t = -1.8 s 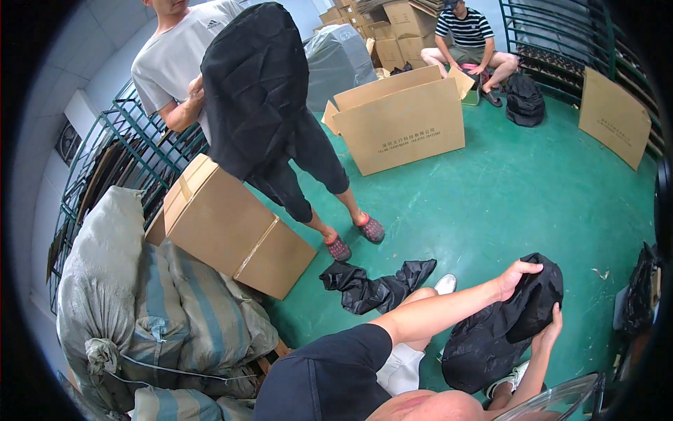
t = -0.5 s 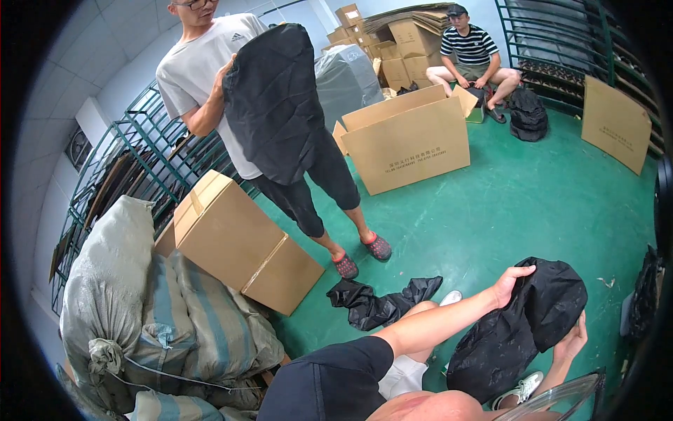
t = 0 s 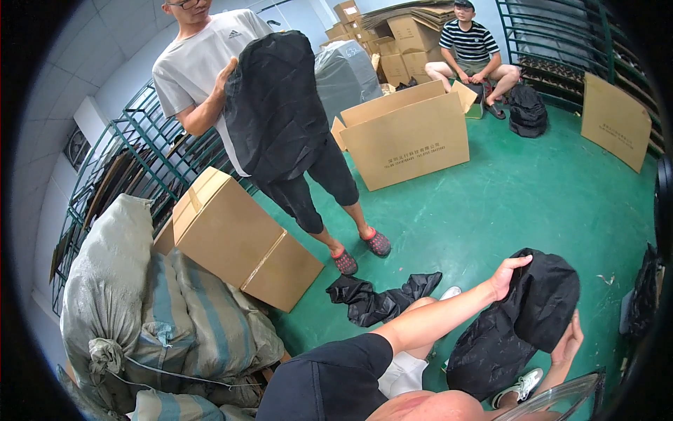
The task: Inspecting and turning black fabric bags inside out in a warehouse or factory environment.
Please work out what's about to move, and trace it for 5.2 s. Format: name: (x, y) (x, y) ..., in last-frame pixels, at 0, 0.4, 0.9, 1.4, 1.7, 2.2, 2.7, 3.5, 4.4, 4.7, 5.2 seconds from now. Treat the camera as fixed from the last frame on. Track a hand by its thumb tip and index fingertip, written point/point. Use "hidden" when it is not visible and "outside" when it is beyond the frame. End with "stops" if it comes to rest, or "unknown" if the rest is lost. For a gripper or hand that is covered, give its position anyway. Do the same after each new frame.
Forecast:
black fabric bag: (544, 298) (546, 301) (539, 301) (549, 296) (545, 298) (537, 298) (547, 292) (541, 308) (502, 328) (499, 339) (511, 348)
left hand: (531, 256)/(541, 263) (533, 259)/(543, 265) (530, 255)/(540, 262) (529, 254)/(541, 260) (531, 259)/(543, 262) (521, 257)/(532, 254) (517, 245)/(533, 250) (526, 265)/(533, 270) (484, 308)/(478, 312) (489, 321)/(488, 324) (465, 342)/(456, 340)
right hand: (578, 312)/(562, 301) (565, 319)/(567, 303) (563, 320)/(560, 307) (585, 316)/(580, 295) (579, 317)/(571, 301) (571, 324)/(565, 299) (597, 324)/(580, 303) (580, 317)/(574, 308) (515, 353)/(514, 356) (521, 364)/(523, 363) (490, 377)/(485, 382)

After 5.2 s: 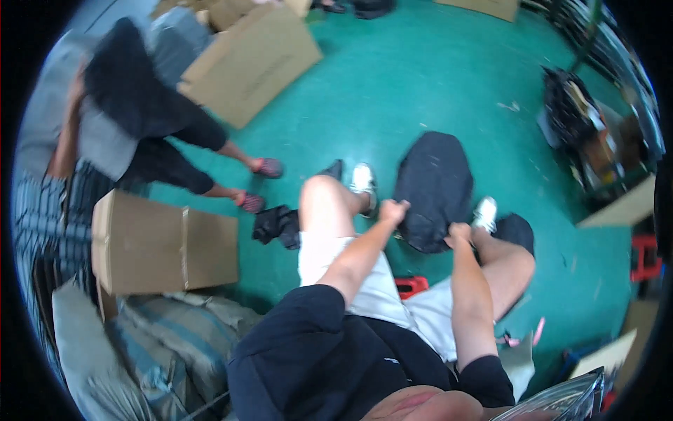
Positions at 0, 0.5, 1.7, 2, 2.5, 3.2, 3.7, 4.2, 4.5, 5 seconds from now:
black fabric bag: (434, 189) (420, 188) stops
left hand: (387, 207)/(379, 211) (397, 216)/(383, 213) (423, 279)/(422, 276) stops
right hand: (436, 224)/(433, 230) (485, 192)/(491, 190) (454, 184)/(455, 181) stops

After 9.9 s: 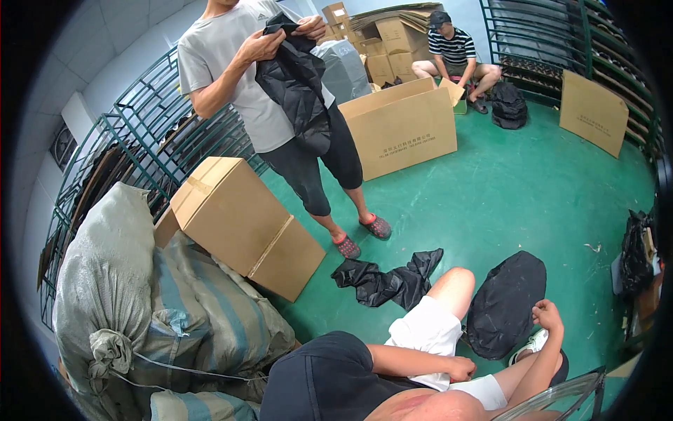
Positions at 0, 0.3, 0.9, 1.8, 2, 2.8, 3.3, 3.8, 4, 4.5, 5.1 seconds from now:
black fabric bag: (408, 284) (408, 284) (408, 284) (408, 284) (407, 283) (406, 273) (411, 221) (526, 297) (519, 301) (507, 302) (508, 312)
left hand: (468, 380)/(467, 376) (467, 380)/(467, 376) (467, 309)/(469, 306) (401, 320)/(388, 315) (410, 310)/(400, 305) (409, 295)/(411, 294) (408, 179)/(403, 176) (538, 269)/(543, 265) (522, 265)/(526, 266) (487, 267)/(488, 266) (479, 295)/(489, 282)
right hand: (535, 309)/(536, 307) (535, 309)/(536, 308) (536, 311)/(537, 309) (549, 339)/(549, 338) (544, 338)/(544, 337) (540, 326)/(542, 322) (531, 314)/(533, 309) (534, 300)/(546, 280) (540, 293)/(543, 278) (542, 304)/(537, 281) (547, 303)/(547, 286)

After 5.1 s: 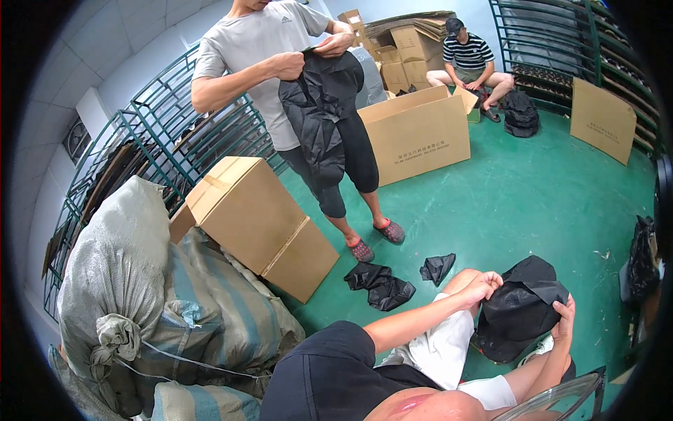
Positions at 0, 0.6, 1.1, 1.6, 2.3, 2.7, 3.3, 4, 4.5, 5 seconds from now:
black fabric bag: (519, 310) (507, 324) (504, 322) (502, 323) (500, 324) (504, 326) (503, 328) (500, 331) (504, 325) (522, 322)
left hand: (491, 296)/(501, 283) (500, 324)/(510, 302) (504, 298)/(511, 293) (511, 293)/(503, 301) (511, 302)/(505, 309) (514, 308)/(514, 307) (519, 296)/(513, 310) (516, 302)/(509, 316) (510, 287)/(509, 301) (502, 277)/(508, 275)
right hand: (556, 303)/(557, 287) (521, 324)/(528, 308) (519, 321)/(530, 296) (521, 307)/(527, 295) (522, 310)/(522, 312) (527, 309)/(524, 312) (525, 309)/(520, 315) (521, 323)/(520, 325) (527, 322)/(528, 318) (560, 298)/(561, 288)

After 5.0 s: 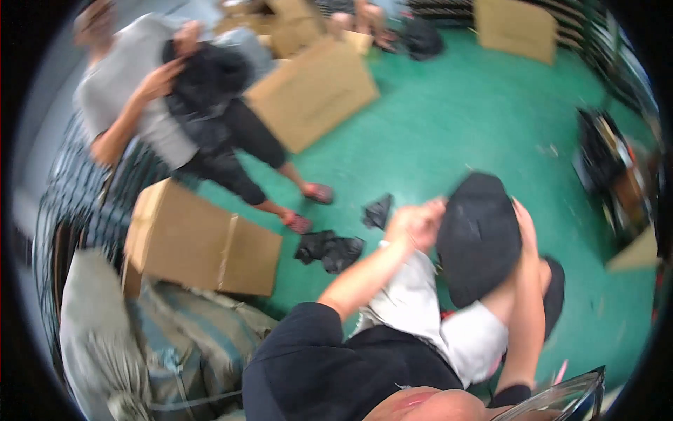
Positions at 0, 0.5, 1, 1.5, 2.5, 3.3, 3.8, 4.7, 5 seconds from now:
black fabric bag: (478, 244) (482, 192) (479, 190) (516, 228) (474, 233) (466, 240) (472, 223) stops
left hand: (437, 208)/(443, 204) (459, 155)/(470, 160) (450, 136)/(460, 143) (404, 81)/(418, 88) (442, 227)/(457, 227) (424, 204)/(446, 216) (426, 210)/(444, 213) (421, 204)/(432, 200) (427, 208)/(436, 204)
right hand: (511, 208)/(508, 198) (519, 179)/(507, 177) (528, 194)/(517, 176) (526, 200)/(523, 187) (510, 200)/(497, 199) (514, 228)/(501, 209) (521, 205)/(509, 200) (537, 217)/(517, 200) (527, 210)/(513, 200)

